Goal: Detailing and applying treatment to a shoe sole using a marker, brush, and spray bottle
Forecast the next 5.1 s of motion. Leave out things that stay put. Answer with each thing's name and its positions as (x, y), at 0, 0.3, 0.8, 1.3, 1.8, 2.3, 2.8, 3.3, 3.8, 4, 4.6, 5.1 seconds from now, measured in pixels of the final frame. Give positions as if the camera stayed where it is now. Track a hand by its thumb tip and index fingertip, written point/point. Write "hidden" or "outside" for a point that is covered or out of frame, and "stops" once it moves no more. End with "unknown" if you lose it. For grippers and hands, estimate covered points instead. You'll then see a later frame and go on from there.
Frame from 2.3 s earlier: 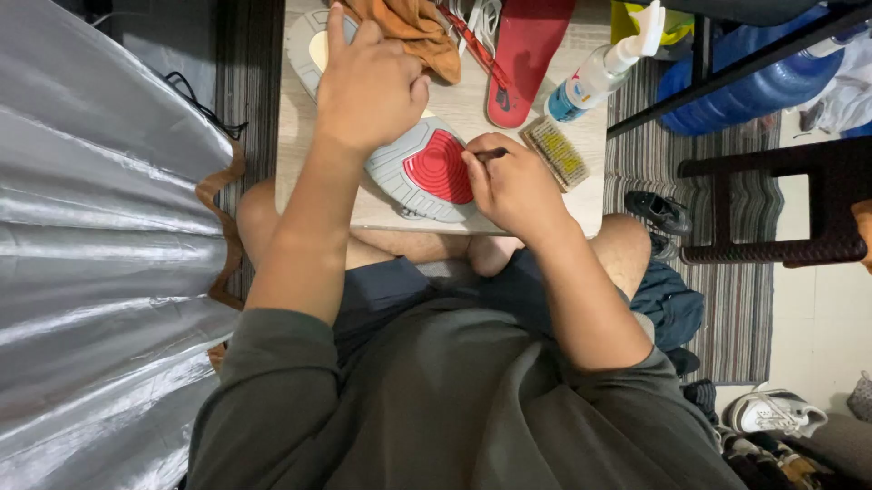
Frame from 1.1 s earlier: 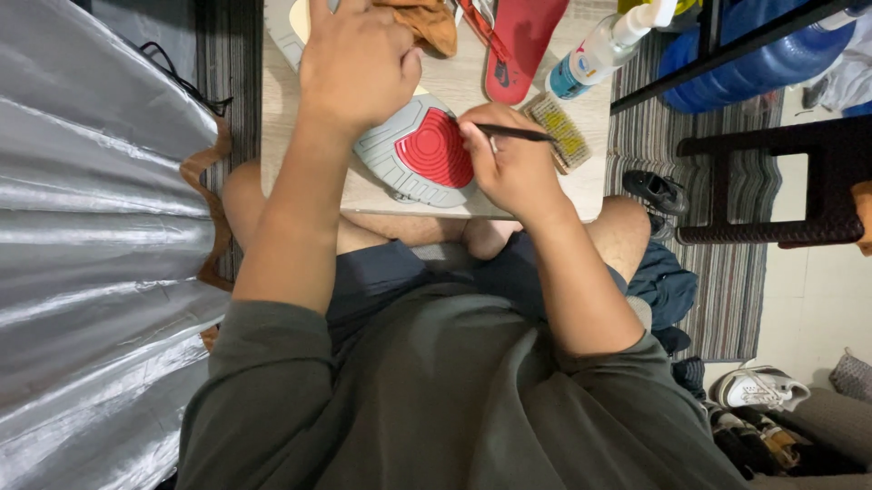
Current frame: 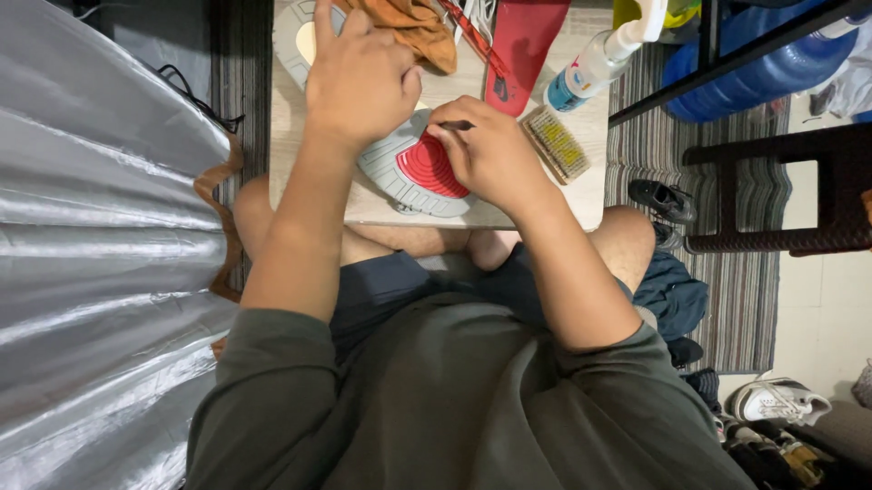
black pen-like tool: (454, 125) (462, 125) (520, 179) (509, 156) (502, 169) (517, 181) (512, 189) (530, 189) (534, 198) (534, 184) (529, 187) (521, 199)
gray and red soled shoe: (379, 131) (380, 131) (380, 126) (387, 118) (382, 113) (382, 118) (382, 123) stops
left hand: (418, 66)/(399, 70) (419, 68)/(402, 70) (411, 61)/(389, 75) (423, 59)/(396, 72) (421, 63)/(396, 79) (418, 72)/(395, 85) (419, 74)/(395, 86) (416, 78)/(393, 89) (410, 78)/(394, 88) (409, 78)/(398, 87) (404, 67)/(388, 86) (408, 63)/(387, 86)
right hand: (433, 127)/(431, 127) (436, 125)/(433, 126) (484, 159)/(477, 161) (475, 130)/(464, 137) (470, 139)/(464, 141) (478, 153)/(473, 150) (479, 161)/(473, 162) (491, 172)/(483, 177) (493, 176)/(488, 180) (491, 171)/(486, 173) (492, 171)/(487, 177) (478, 185)/(479, 192)

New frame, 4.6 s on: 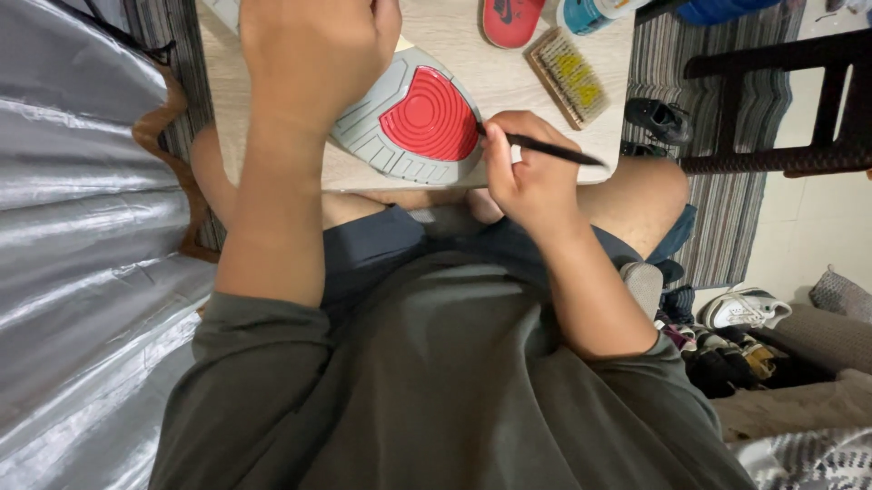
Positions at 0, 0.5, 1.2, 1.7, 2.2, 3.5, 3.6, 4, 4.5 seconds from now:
black pen-like tool: (541, 147) (531, 160) (531, 164) (532, 157) (532, 169) (519, 169) (517, 167) (573, 118) (578, 116)
left hand: outside/(351, 13) outside/(350, 13) outside/(352, 29) (325, 85)/(308, 114) (317, 108)/(301, 139) outside/(337, 43) outside/(339, 38) outside/(348, 26) outside/(342, 7)
right hand: (495, 128)/(488, 133) (478, 145)/(478, 151) (476, 143)/(475, 144) (462, 152)/(463, 155) (475, 147)/(474, 146) (466, 146)/(468, 142) (469, 142)/(469, 139) (541, 112)/(526, 117) (542, 108)/(554, 108)

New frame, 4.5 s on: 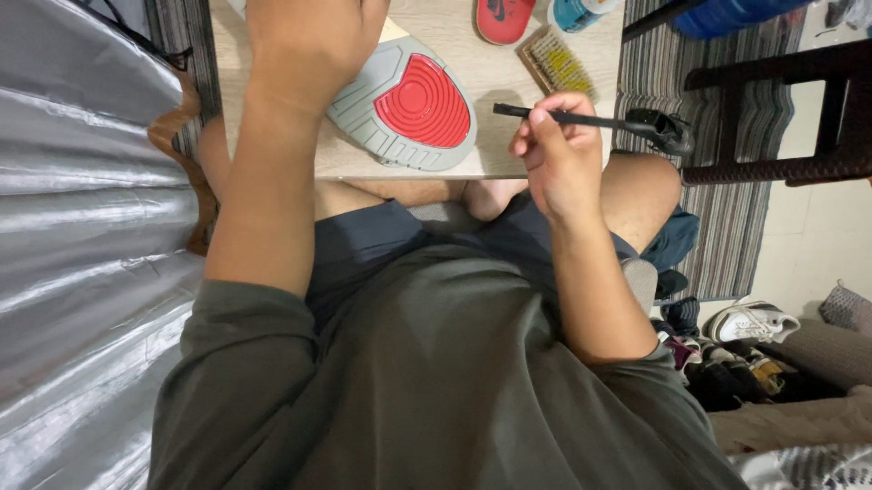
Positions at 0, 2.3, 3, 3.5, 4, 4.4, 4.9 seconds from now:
black pen-like tool: (570, 118) (669, 189) (726, 211) (602, 154) (497, 112) (460, 50) (460, 50)
orange cloth: hidden hidden (489, 137) (441, 48) outside stops
spray bottle with blue label: (583, 11) (583, 11) (583, 11) (583, 11) (583, 11) (583, 11) outside
right hand: (535, 111)/(546, 111) (657, 171)/(691, 143) (723, 193)/(719, 197) (570, 140)/(561, 129) (502, 113)/(486, 96) (532, 93)/(520, 60) outside

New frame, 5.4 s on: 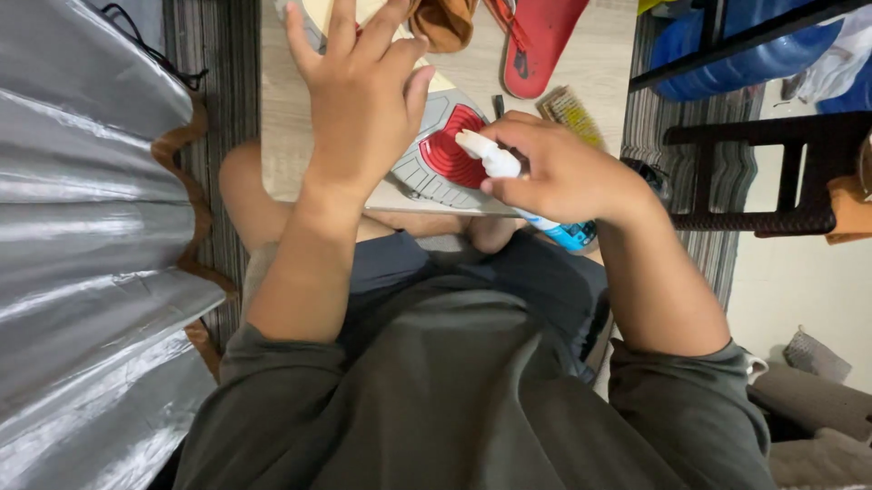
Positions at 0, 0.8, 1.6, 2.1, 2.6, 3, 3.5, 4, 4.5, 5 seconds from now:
black pen-like tool: (499, 108) (499, 108) (499, 108) (499, 108) (499, 108) (499, 108) (515, 158) (532, 181) (563, 173) (537, 121)
gray and red soled shoe: (406, 109) (397, 115) (402, 117) (407, 118) (425, 106) (419, 110) (413, 120) (409, 115) stops
spray bottle with blue label: (534, 197) (534, 189) (519, 199) (571, 159) (648, 27) (645, 41) (637, 50) stops
left hand: (428, 68)/(424, 53) (436, 77)/(428, 60) (435, 75)/(428, 56) (435, 79)/(428, 59) (435, 61)/(433, 48) (433, 65)/(435, 55) (434, 57)/(424, 55) (447, 52)/(426, 49) (446, 56)/(427, 55) (454, 56)/(437, 51)
right hand: (487, 188)/(473, 151) (492, 170)/(483, 135) (471, 184)/(472, 158) (537, 141)/(528, 83) outside (677, 22)/outside (507, 174)/(520, 152) (544, 198)/(533, 192) (572, 199)/(562, 180) (525, 114)/(505, 112)

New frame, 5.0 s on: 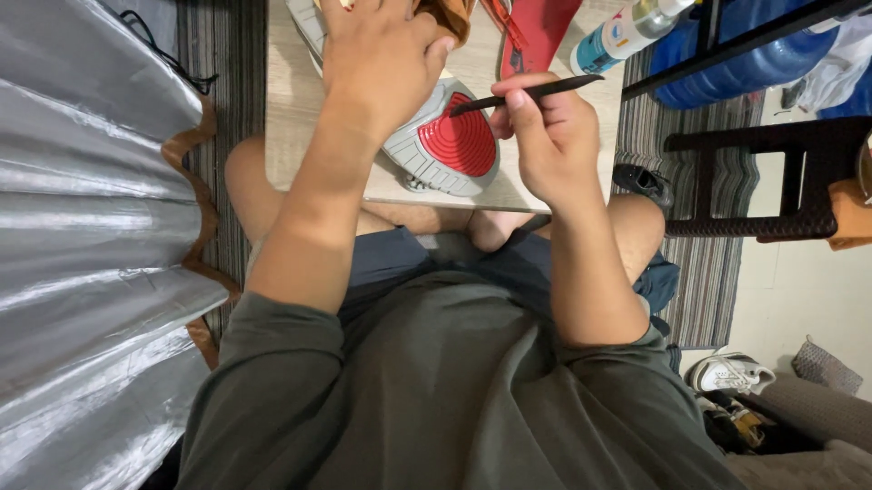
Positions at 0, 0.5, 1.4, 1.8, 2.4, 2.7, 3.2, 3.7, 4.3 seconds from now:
black pen-like tool: (526, 94) (505, 90) (491, 89) (481, 103) (485, 112) (552, 62) (531, 100) (505, 122) (507, 110)
right hand: (516, 90)/(496, 89) (473, 95)/(468, 97) (463, 94)/(465, 92) (457, 106)/(455, 106) (457, 113)/(459, 113) (526, 55)/(523, 65) (495, 102)/(509, 98) (474, 117)/(474, 117) (478, 104)/(474, 106)

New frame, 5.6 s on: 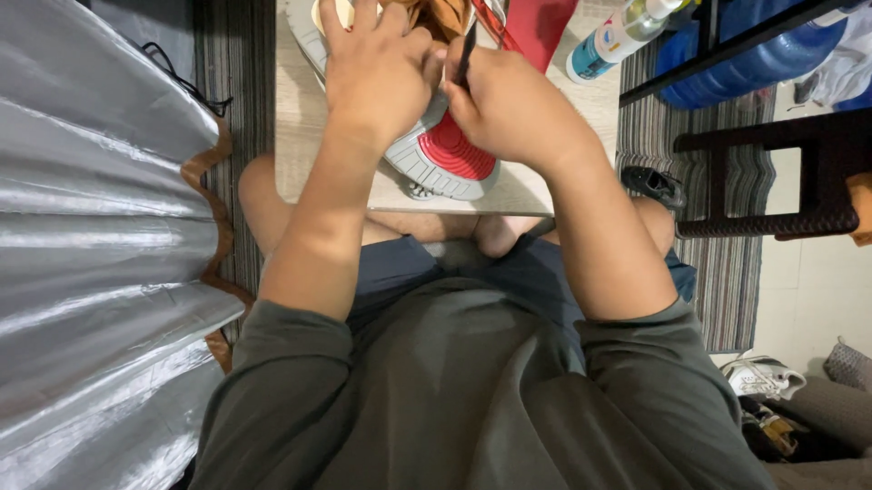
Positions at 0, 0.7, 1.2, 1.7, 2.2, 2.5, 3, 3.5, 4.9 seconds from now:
black pen-like tool: (463, 61) (475, 117) (500, 117) (489, 125) (504, 116) (542, 90) (494, 110) (483, 110) (512, 75)
right hand: (449, 86)/(454, 79) (452, 120)/(467, 121) (466, 114)/(476, 119) (462, 117)/(473, 124) (478, 109)/(485, 114) (501, 87)/(506, 87) (465, 118)/(469, 118) (455, 118)/(465, 114) (466, 89)/(480, 100)

